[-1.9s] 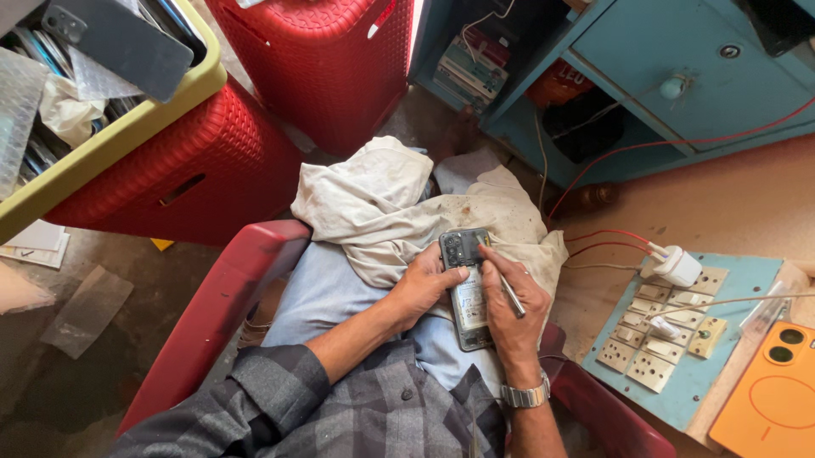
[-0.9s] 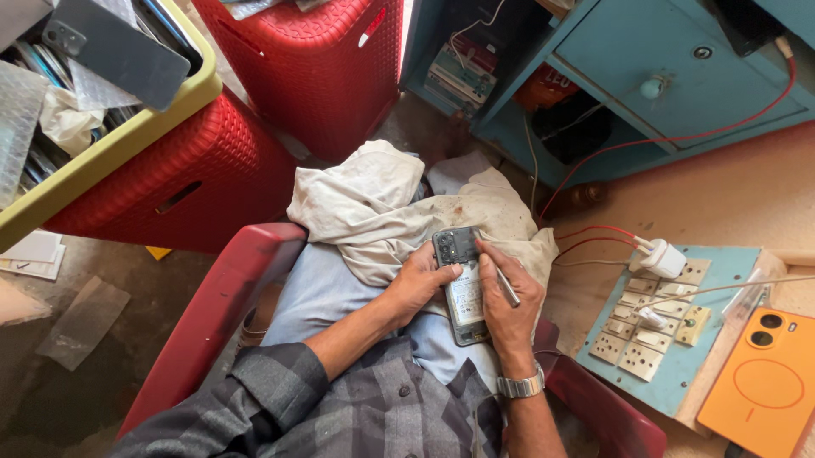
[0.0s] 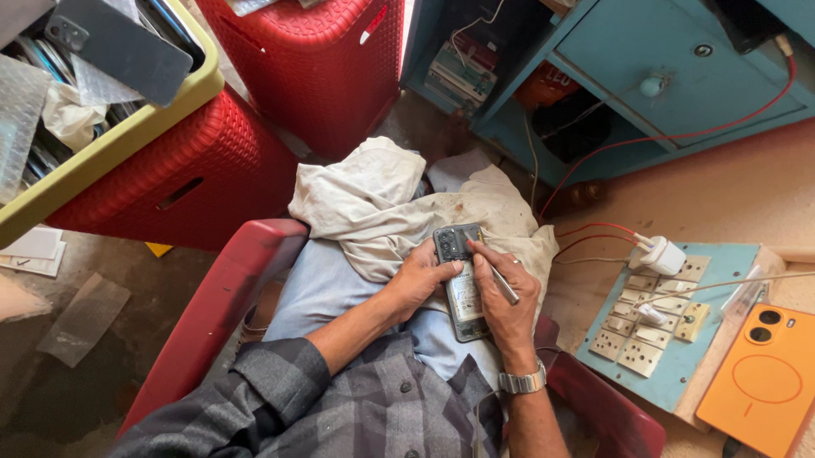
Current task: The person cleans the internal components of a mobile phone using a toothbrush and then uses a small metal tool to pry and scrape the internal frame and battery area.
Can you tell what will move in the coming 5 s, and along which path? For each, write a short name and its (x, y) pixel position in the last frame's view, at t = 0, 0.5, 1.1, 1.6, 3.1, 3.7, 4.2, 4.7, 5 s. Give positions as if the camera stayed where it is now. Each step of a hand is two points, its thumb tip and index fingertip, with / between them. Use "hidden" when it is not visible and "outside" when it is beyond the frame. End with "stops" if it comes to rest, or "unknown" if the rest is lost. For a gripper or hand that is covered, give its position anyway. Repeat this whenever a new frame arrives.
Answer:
small metal tweezers tool: (498, 276) (500, 276) (507, 276) (507, 273) (508, 273) (506, 273) (535, 278) (536, 288) (537, 291)
left hand: (461, 265)/(464, 246) (461, 265)/(466, 246) (461, 264)/(465, 244) (461, 264)/(465, 245) (462, 264)/(468, 245) (462, 263)/(466, 245) (469, 268)/(476, 247) (472, 276)/(480, 254) (472, 275)/(479, 254)
right hand: (479, 259)/(478, 240) (483, 258)/(481, 241) (488, 255)/(486, 238) (488, 254)/(487, 237) (490, 254)/(488, 239) (491, 254)/(489, 239) (525, 264)/(523, 246) (531, 276)/(527, 258) (531, 277)/(526, 261)

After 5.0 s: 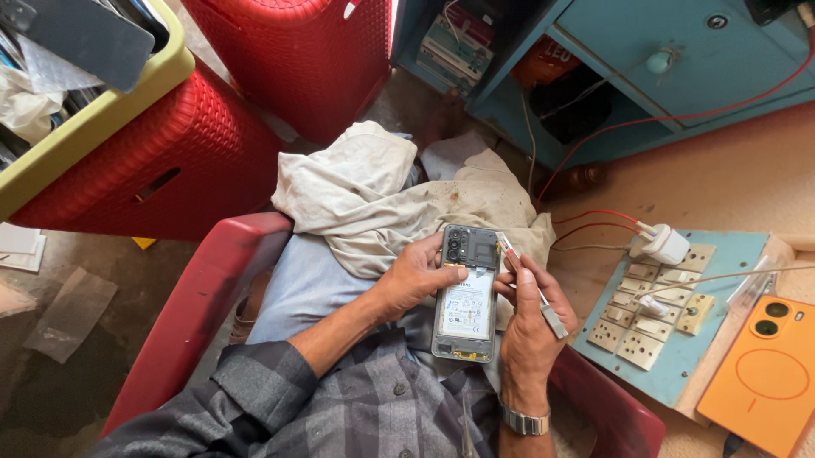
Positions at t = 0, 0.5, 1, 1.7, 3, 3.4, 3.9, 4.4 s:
opened smartphone with exposed battery: (466, 293) (466, 294) (464, 294) (464, 295) (461, 295) (455, 293) (480, 275) (467, 276)
small metal tweezers tool: (534, 288) (516, 292) (507, 297) (508, 298) (526, 294) (527, 283) (553, 309) (510, 283)
left hand: (466, 272)/(473, 249) (465, 273)/(473, 250) (463, 274)/(471, 251) (464, 274)/(470, 252) (464, 276)/(474, 253) (460, 280)/(473, 245) (452, 268)/(460, 239) (453, 263)/(456, 236)
right hand: (527, 273)/(523, 256) (503, 271)/(505, 252) (495, 272)/(498, 252) (498, 276)/(498, 256) (510, 276)/(512, 257) (511, 264)/(507, 247) (537, 286)/(541, 269) (491, 272)/(487, 254)

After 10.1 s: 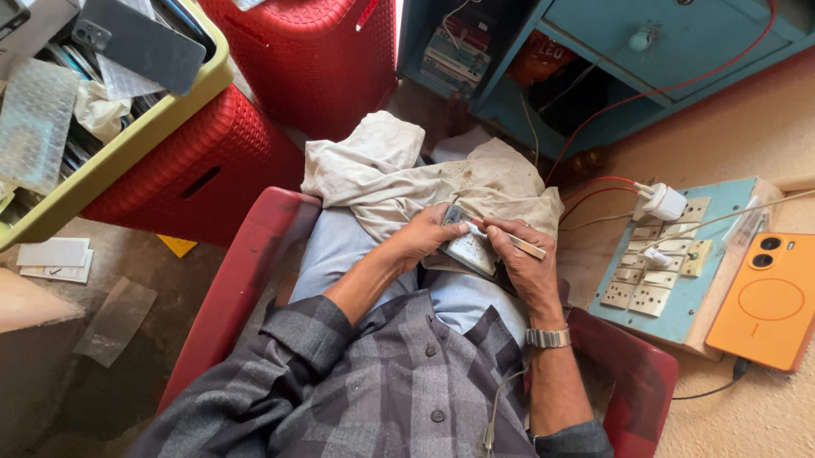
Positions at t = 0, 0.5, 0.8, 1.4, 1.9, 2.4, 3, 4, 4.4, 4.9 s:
opened smartphone with exposed battery: (467, 244) (467, 245) (467, 245) (490, 251) (492, 251) (491, 254) (495, 254) (503, 253) (488, 263) (483, 258)
small metal tweezers tool: (509, 238) (511, 237) (508, 237) (564, 238) (583, 262) (585, 266) (578, 270) (598, 250) (569, 196) (564, 254)
left hand: (468, 226)/(469, 221) (467, 227)/(468, 223) (468, 227)/(469, 223) (469, 247)/(469, 214) (468, 249)/(467, 205) (465, 251)/(469, 204) (469, 254)/(469, 209) (479, 256)/(472, 238) (489, 267)/(496, 261) (485, 262)/(493, 253)
right hand: (491, 230)/(484, 218) (491, 231)/(484, 220) (491, 230)/(486, 218) (554, 227)/(550, 212) (583, 253)/(576, 239) (584, 256)/(577, 244) (577, 262)/(571, 249) (598, 241)/(590, 227) (574, 191)/(562, 179) (563, 243)/(552, 227)

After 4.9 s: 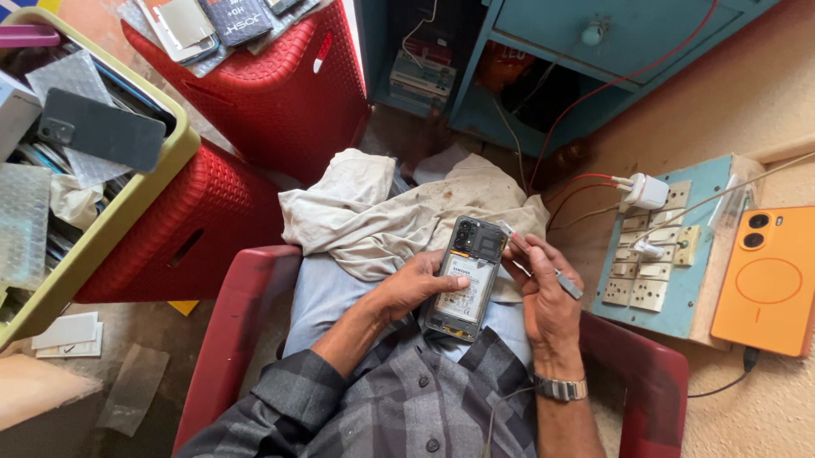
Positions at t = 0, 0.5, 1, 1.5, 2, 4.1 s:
opened smartphone with exposed battery: (465, 277) (461, 275) (464, 276) (467, 253) (462, 253) hidden
small metal tweezers tool: (544, 262) (539, 266) (540, 266) (505, 238) (478, 237) outside
left hand: (466, 282)/(475, 270) (463, 280)/(471, 268) (464, 277)/(469, 268) (473, 257)/(475, 246) (470, 256)/(472, 244) (436, 203)/(425, 191)
right hand: (540, 251)/(528, 236) (527, 254)/(521, 238) (529, 255)/(525, 240) (495, 229)/(493, 214) (469, 230)/(467, 212) outside

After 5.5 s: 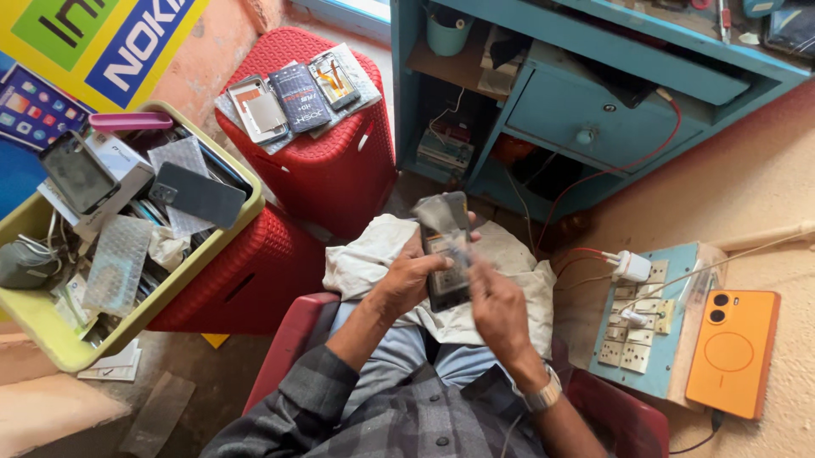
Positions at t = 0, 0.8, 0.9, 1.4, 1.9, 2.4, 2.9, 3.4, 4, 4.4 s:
opened smartphone with exposed battery: (447, 251) (446, 249) (446, 248) (449, 258) (439, 233) (405, 199) (391, 191) (394, 204) (429, 223) (424, 227)
blue and white toothbrush: (463, 254) (460, 250) (460, 239) (487, 234) (467, 244) (445, 281) (465, 273) (471, 267) (458, 231) (459, 221)
left hand: (449, 263)/(457, 215) (402, 209)/(460, 201) (406, 207)/(464, 205) (416, 207)/(478, 225) (397, 188)/(463, 198) (358, 164)/(418, 152) (332, 170)/(383, 135) (339, 179)/(395, 151) (379, 192)/(436, 172) (374, 198)/(435, 180)
right hand: (476, 269)/(471, 245) (474, 271)/(466, 249) (486, 262)/(479, 246) (517, 242)/(512, 233) (498, 245)/(492, 239) (472, 286)/(468, 281) (478, 286)/(474, 279) (476, 278)/(476, 271) (468, 247)/(466, 242) (456, 242)/(457, 226)

